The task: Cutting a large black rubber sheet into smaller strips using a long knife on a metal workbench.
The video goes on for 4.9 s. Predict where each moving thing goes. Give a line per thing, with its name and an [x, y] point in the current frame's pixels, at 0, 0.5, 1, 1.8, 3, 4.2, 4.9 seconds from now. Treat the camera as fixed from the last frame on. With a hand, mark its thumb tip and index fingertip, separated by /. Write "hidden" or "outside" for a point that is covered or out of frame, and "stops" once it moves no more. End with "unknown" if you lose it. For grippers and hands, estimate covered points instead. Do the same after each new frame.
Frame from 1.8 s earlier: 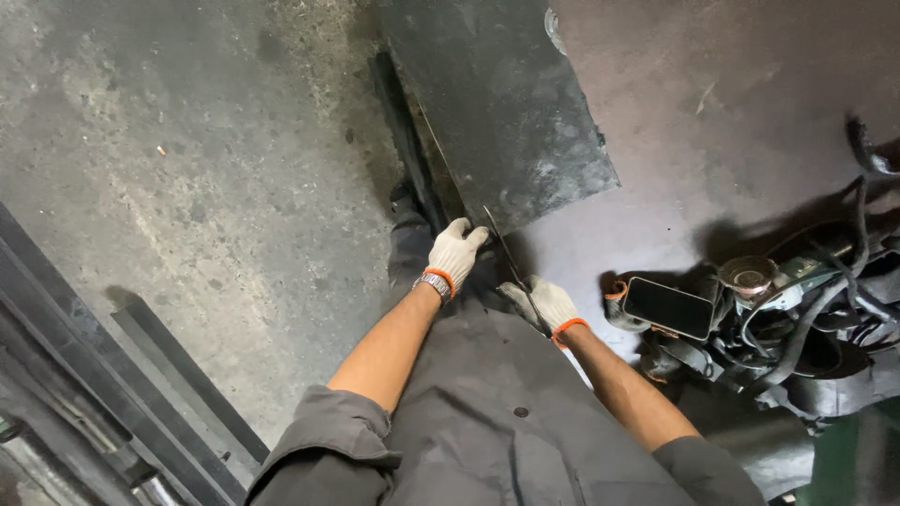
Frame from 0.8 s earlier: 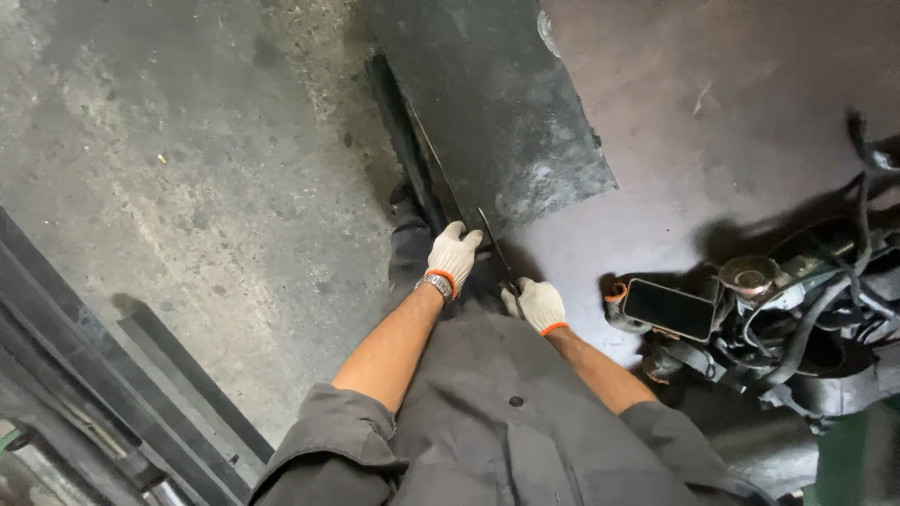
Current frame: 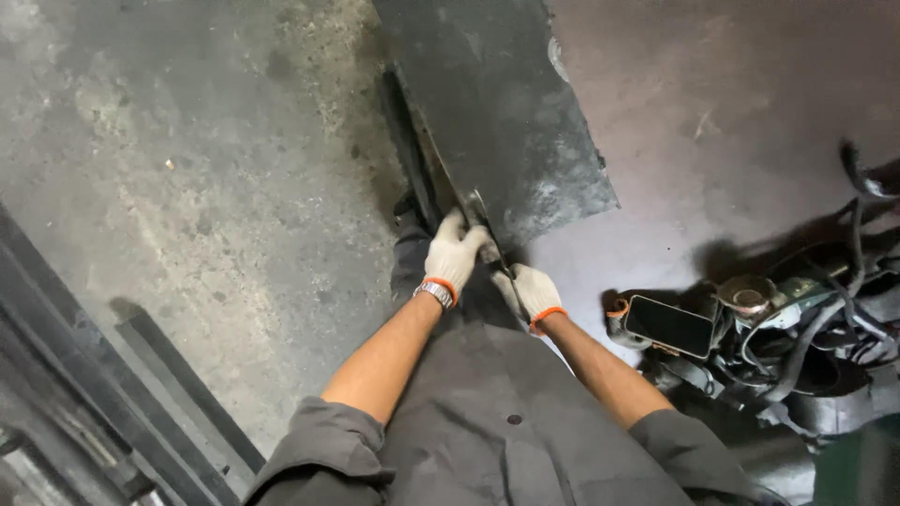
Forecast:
long-bladed metal shears: [502, 257] [496, 251] [493, 241] [489, 229] [482, 206] [481, 193] [481, 172]
large black rubber sheet: [499, 115] [494, 114] [495, 114] [493, 104] [496, 97] [505, 111] [518, 126]
black rubber strip: hidden hidden [482, 255] [474, 256] [466, 243] [463, 229] [465, 229]
left hand: [483, 228]/[469, 217] [473, 218]/[444, 188] [476, 221]/[450, 189] [466, 193]/[437, 162] [458, 166]/[428, 137] [456, 154]/[427, 125] [462, 164]/[439, 135]
right hand: [495, 275]/[512, 283] [494, 276]/[508, 280] [494, 259]/[509, 276] [487, 254]/[502, 260] [483, 231]/[496, 240] [479, 221]/[496, 229] [476, 198]/[493, 203]

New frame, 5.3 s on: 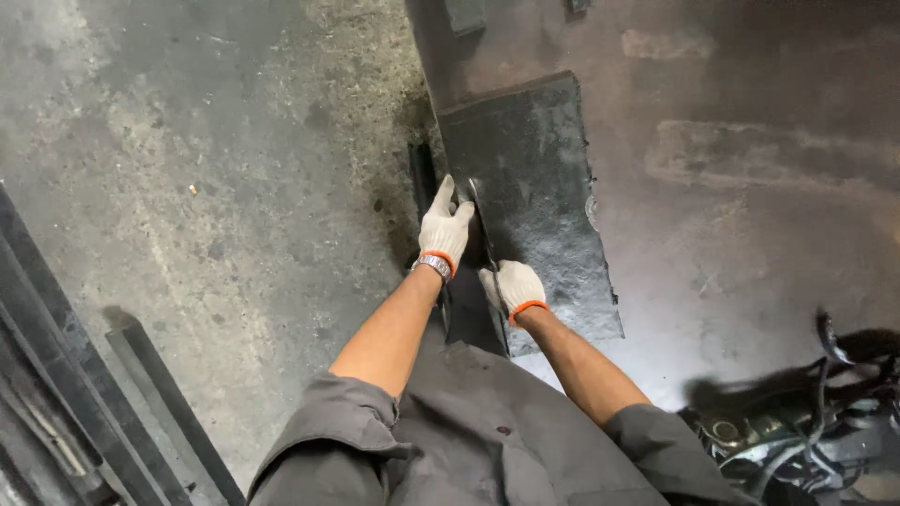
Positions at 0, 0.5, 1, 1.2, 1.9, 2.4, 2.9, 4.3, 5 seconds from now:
long-bladed metal shears: [488, 245] [478, 237] [480, 218] [476, 230] [487, 248] [471, 228] [473, 222] [470, 228] [531, 271]
large black rubber sheet: [529, 211] [525, 204] [539, 218] [534, 225] [543, 247] [544, 248] [552, 248] [564, 266] [564, 266]
black rubber strip: [468, 288] [461, 280] [464, 280] [460, 277] [460, 264] [451, 261] [448, 253] hidden outside
left hand: [470, 205]/[448, 176] [460, 187]/[442, 171] [470, 208]/[447, 180] [457, 189]/[433, 163] [464, 211]/[447, 182] [451, 186]/[442, 177] [453, 180]/[439, 173] outside [504, 261]/[501, 255]
right hand: [482, 271]/[497, 278] [474, 264]/[492, 273] [478, 250]/[490, 259] [475, 259]/[490, 264] [481, 275]/[503, 287] [469, 260]/[485, 268] [466, 251]/[487, 262] [465, 255]/[477, 264] [527, 300]/[540, 312]

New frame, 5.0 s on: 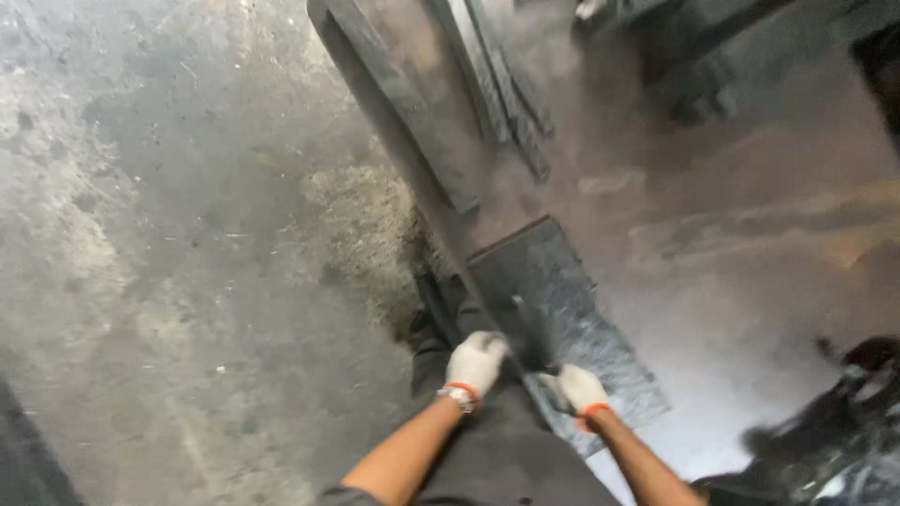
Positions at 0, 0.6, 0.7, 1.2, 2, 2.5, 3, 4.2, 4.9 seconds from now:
long-bladed metal shears: [537, 346] [561, 396] [555, 396] [565, 420] [559, 445] [524, 416] [522, 410] [513, 407] [517, 389]
large black rubber sheet: [560, 326] [532, 297] [513, 292] [476, 275] [482, 289] [488, 290] [486, 290] [484, 287] [491, 283]
left hand: [507, 341]/[504, 336] [516, 342]/[504, 347] [501, 338]/[485, 342] [479, 342]/[467, 345] [466, 335]/[457, 338] [490, 376]/[482, 378] [487, 377]/[480, 376] [491, 378]/[482, 374] [491, 368]/[474, 356]
right hand: [540, 375]/[556, 383] [559, 421]/[575, 436] [551, 422]/[567, 437] [569, 453]/[583, 464] [557, 475]/[574, 488] [519, 441]/[542, 456] [513, 434]/[539, 449] [515, 434]/[529, 443] [511, 413]/[528, 423]

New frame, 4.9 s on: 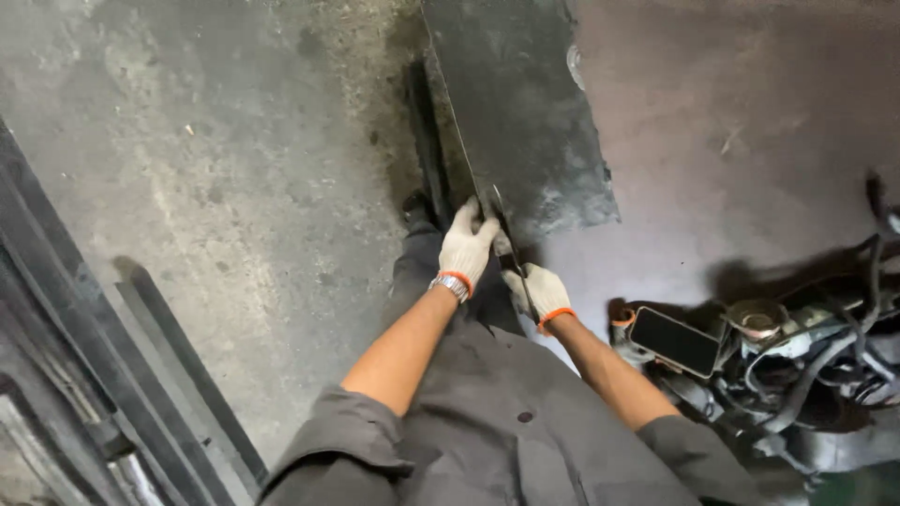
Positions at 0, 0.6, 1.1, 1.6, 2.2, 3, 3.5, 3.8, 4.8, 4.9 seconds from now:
long-bladed metal shears: [513, 247] [504, 244] [499, 223] [497, 230] [497, 227] [490, 200] [490, 200] [492, 176] [492, 178] [490, 184]
large black rubber sheet: [517, 112] [508, 106] [512, 113] [499, 103] [508, 101] [504, 102] [508, 102] [513, 104] [520, 110] [520, 115]
black rubber strip: hidden hidden [490, 243] [487, 249] [484, 252] [480, 233] [476, 229] [479, 222] stops
left hand: [493, 222]/[473, 205] [485, 216]/[462, 183] [488, 218]/[471, 186] [479, 187]/[455, 158] [478, 188]/[457, 157] [474, 161]/[447, 133] [472, 162]/[450, 133] [480, 165]/[458, 137] [470, 134]/[447, 105] [474, 133]/[451, 105]
right hand: [503, 272]/[518, 283] [503, 272]/[516, 279] [499, 247]/[510, 263] [498, 250]/[511, 257] [499, 251]/[510, 258] [489, 225]/[502, 237] [492, 227]/[504, 237] [491, 204]/[507, 219] [490, 204]/[506, 214] [494, 201]/[512, 212]

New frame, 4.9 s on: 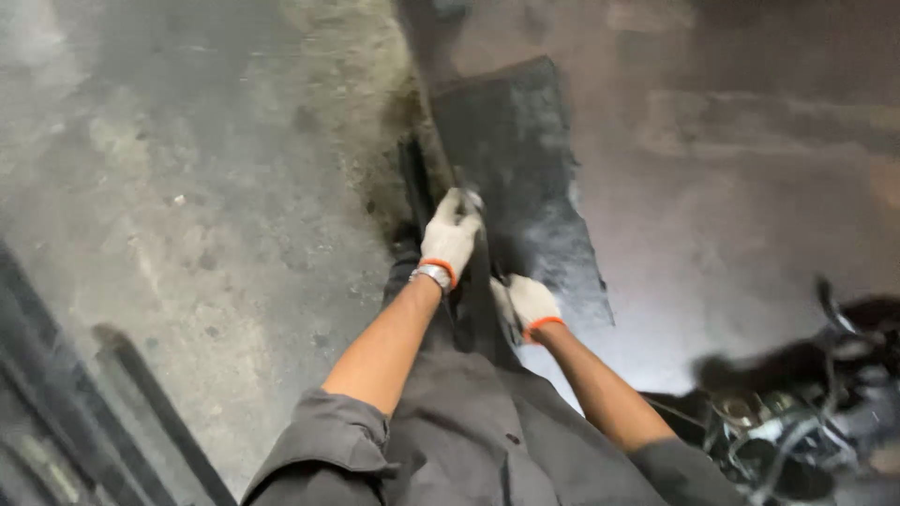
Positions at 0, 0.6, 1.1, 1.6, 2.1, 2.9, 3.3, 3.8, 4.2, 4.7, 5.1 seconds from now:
long-bladed metal shears: [491, 257] [490, 226] [490, 225] [501, 191] [488, 202] [485, 174] [481, 169] [561, 239] [582, 278] [560, 296] [556, 301]
large black rubber sheet: [520, 197] [521, 198] [531, 199] [544, 197] [539, 207] [549, 209] [572, 196] [572, 196] [572, 196] [572, 196] [524, 165]
black rubber strip: [477, 292] [474, 279] [474, 269] [487, 253] [475, 253] [468, 235] [465, 227] outside outside outside hidden
left hand: [478, 213]/[458, 187] [473, 191]/[447, 163] [470, 191]/[450, 160] [484, 188]/[467, 162] [470, 161]/[450, 135] [470, 163]/[455, 138] [470, 157]/[451, 135] outside unknown
right hand: [494, 273]/[510, 285] [486, 249]/[499, 261] [487, 253]/[500, 261] [500, 215]/[512, 226] [486, 230]/[499, 237] [481, 204]/[493, 214] [476, 197]/[492, 208] [551, 261]/[560, 295] [569, 301]/[565, 318] [554, 323]/[565, 335] [543, 326]/[547, 341]

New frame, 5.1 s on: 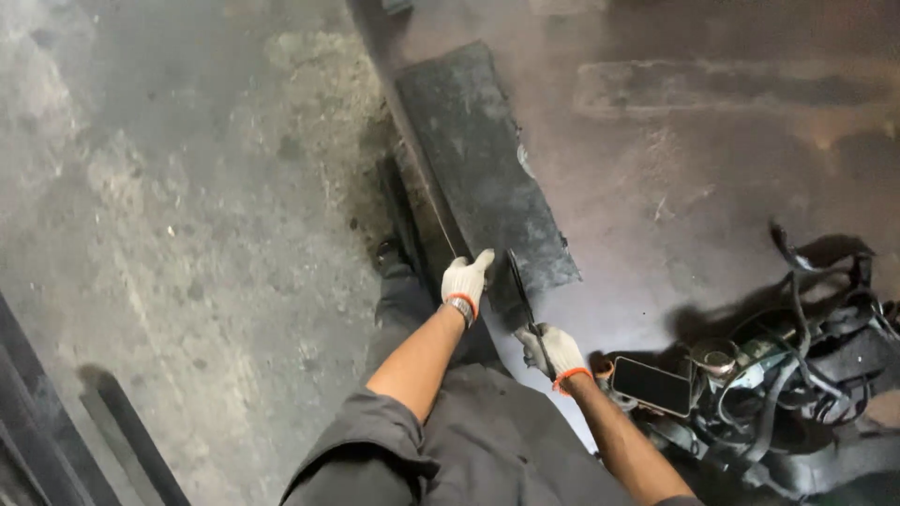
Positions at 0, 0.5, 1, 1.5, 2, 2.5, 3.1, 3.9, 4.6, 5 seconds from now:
long-bladed metal shears: [527, 306] [530, 322] [538, 335] [539, 352] [533, 345] [522, 347] [505, 328] [500, 326] [495, 319] [494, 321]
left hand: [485, 250]/[468, 257] [483, 261]/[470, 273] [477, 260]/[465, 269] [499, 276]/[478, 275] [488, 269]/[473, 256] [477, 278]/[460, 280] [479, 294]/[467, 291] [479, 287]/[464, 285] stops
right hand: [518, 332]/[523, 346] [527, 353]/[541, 359] [535, 368]/[550, 379] [534, 382]/[549, 396] [528, 376]/[549, 386] [520, 376]/[531, 379] [500, 354]/[518, 368] [494, 349]/[513, 359] stops

